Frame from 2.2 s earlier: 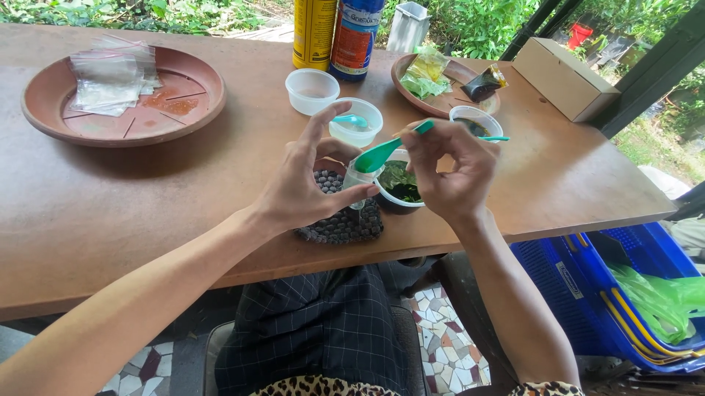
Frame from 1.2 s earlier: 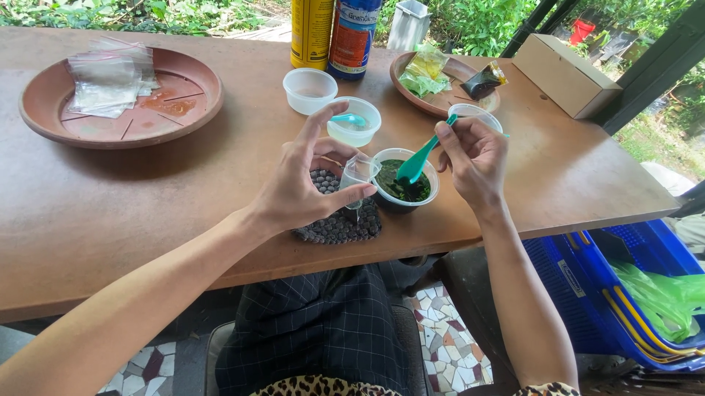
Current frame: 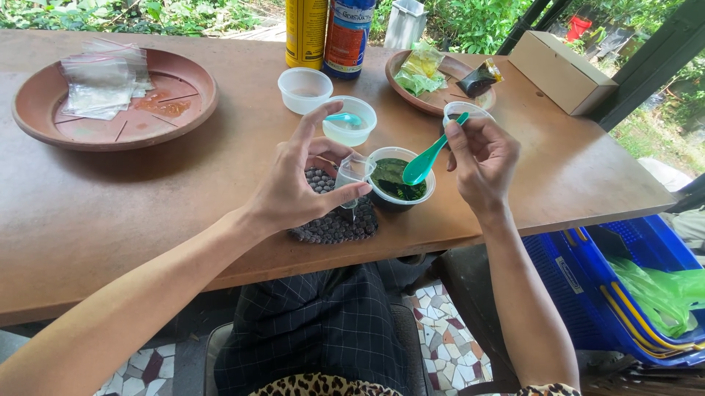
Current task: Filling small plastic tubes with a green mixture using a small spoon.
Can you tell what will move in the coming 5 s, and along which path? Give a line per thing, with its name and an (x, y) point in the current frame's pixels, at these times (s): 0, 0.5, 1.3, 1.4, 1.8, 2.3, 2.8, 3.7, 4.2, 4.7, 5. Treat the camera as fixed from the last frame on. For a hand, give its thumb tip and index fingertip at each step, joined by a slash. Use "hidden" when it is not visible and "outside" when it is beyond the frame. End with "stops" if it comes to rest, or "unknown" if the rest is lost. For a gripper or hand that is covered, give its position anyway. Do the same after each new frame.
green plastic spoon: (431, 153) (420, 146) (411, 154) (413, 154) (422, 149) (407, 133) (375, 143) (421, 146) (416, 160) (416, 144) (423, 152)
right hand: (449, 121)/(448, 133) (442, 118)/(440, 128) (423, 124)/(423, 134) (426, 124)/(424, 134) (436, 121)/(433, 131) (421, 102)/(418, 114) (393, 115)/(398, 121) (449, 114)/(441, 124) (436, 131)/(432, 136) (440, 124)/(438, 128) (449, 132)/(446, 133)

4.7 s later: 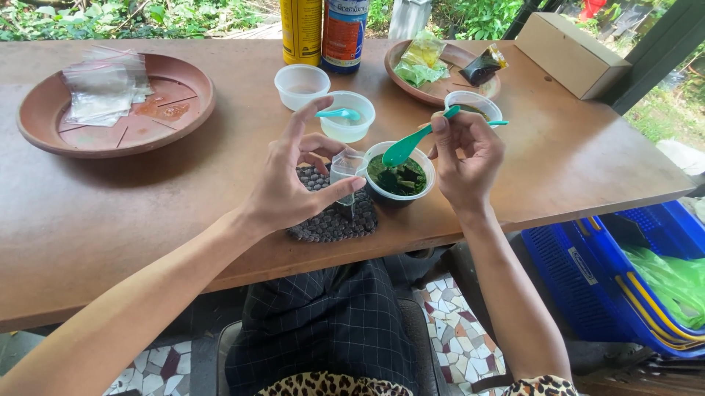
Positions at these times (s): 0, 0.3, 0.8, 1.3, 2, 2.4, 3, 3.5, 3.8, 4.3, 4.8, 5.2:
green plastic spoon: (414, 140) (422, 147) (431, 147) (425, 143) (422, 149) (432, 142) (432, 140) (422, 145) (421, 151) (437, 147) (423, 146) (420, 149)
right hand: (439, 118)/(437, 122) (448, 126)/(445, 128) (460, 127)/(456, 130) (449, 127)/(446, 130) (448, 129)/(447, 132) (459, 122)/(456, 125) (458, 122)/(457, 125) (443, 127)/(445, 126) (444, 131)/(445, 129) (467, 129)/(462, 129) (445, 127)/(446, 128) (440, 125)/(440, 133)

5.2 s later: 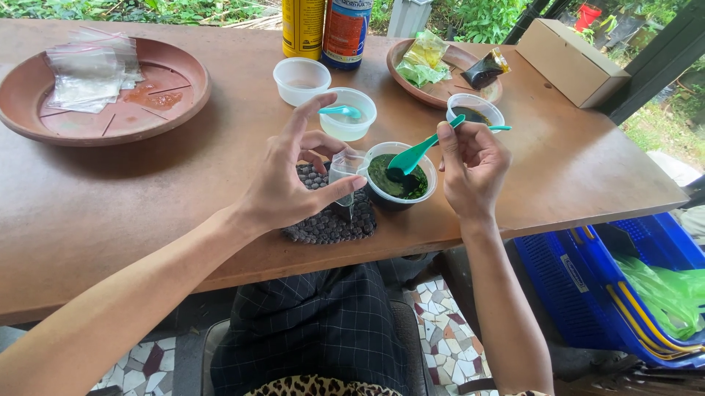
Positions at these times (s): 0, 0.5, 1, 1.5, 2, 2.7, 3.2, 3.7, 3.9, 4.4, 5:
green plastic spoon: (421, 150) (420, 153) (428, 151) (420, 131) (383, 133) (418, 121) (433, 135) (440, 134) (437, 136) (431, 148) (430, 150)
right hand: (443, 126)/(442, 134) (437, 125)/(437, 137) (445, 124)/(444, 137) (437, 101)/(436, 115) (404, 95)/(404, 109) (453, 92)/(444, 106) (462, 107)/(454, 118) (470, 123)/(466, 128) (465, 123)/(461, 128) (461, 127)/(457, 131) (459, 130)/(456, 132)

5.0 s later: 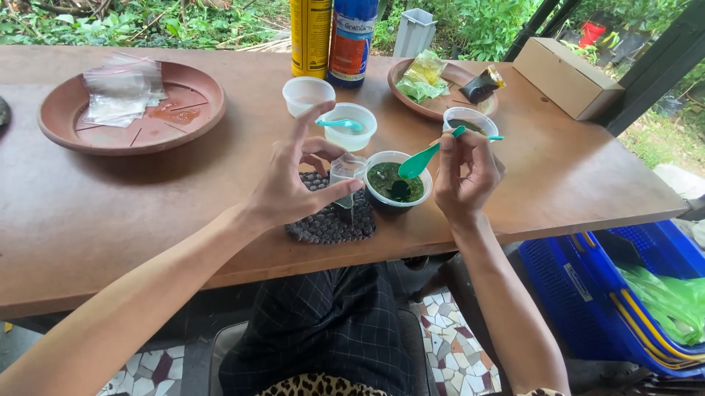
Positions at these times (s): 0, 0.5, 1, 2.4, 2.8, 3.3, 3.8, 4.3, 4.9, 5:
right hand: (452, 137)/(450, 138) (449, 134)/(449, 133) (441, 138)/(443, 136) (444, 129)/(447, 140) (453, 127)/(454, 139) (439, 128)/(442, 139) (432, 130)/(435, 139) (431, 128)/(430, 142) (436, 118)/(437, 136) (434, 113)/(435, 131)

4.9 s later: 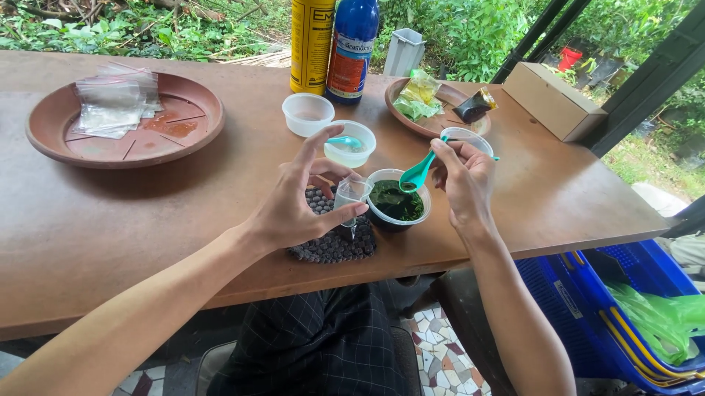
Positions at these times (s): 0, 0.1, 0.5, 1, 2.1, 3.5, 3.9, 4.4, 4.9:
green plastic spoon: (422, 167) (419, 163) (387, 152) (377, 164) (427, 164) (418, 175) (417, 176) (422, 175) (409, 153)
right hand: (434, 139)/(435, 156) (432, 133)/(433, 151) (405, 117)/(400, 134) (392, 147)/(398, 146) (452, 144)/(449, 150) (437, 154)/(437, 160) (433, 152)/(433, 161) (437, 148)/(434, 158) (425, 125)/(421, 135)

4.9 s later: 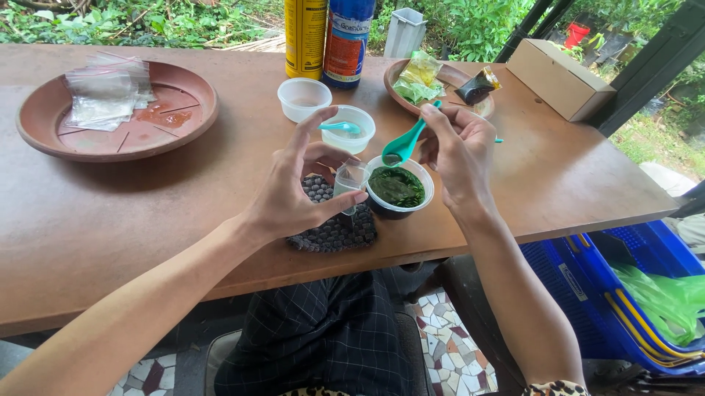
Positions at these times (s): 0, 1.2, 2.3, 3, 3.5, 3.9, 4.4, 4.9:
green plastic spoon: (409, 137) (425, 141) (404, 152) (401, 156) (429, 147) (427, 156) stops
right hand: (424, 107)/(421, 119) (450, 115)/(446, 125) (423, 129)/(428, 134) (417, 134)/(422, 136) (456, 129)/(453, 136) (448, 135)/(447, 143) (454, 134)/(451, 140) (445, 133)/(445, 140)

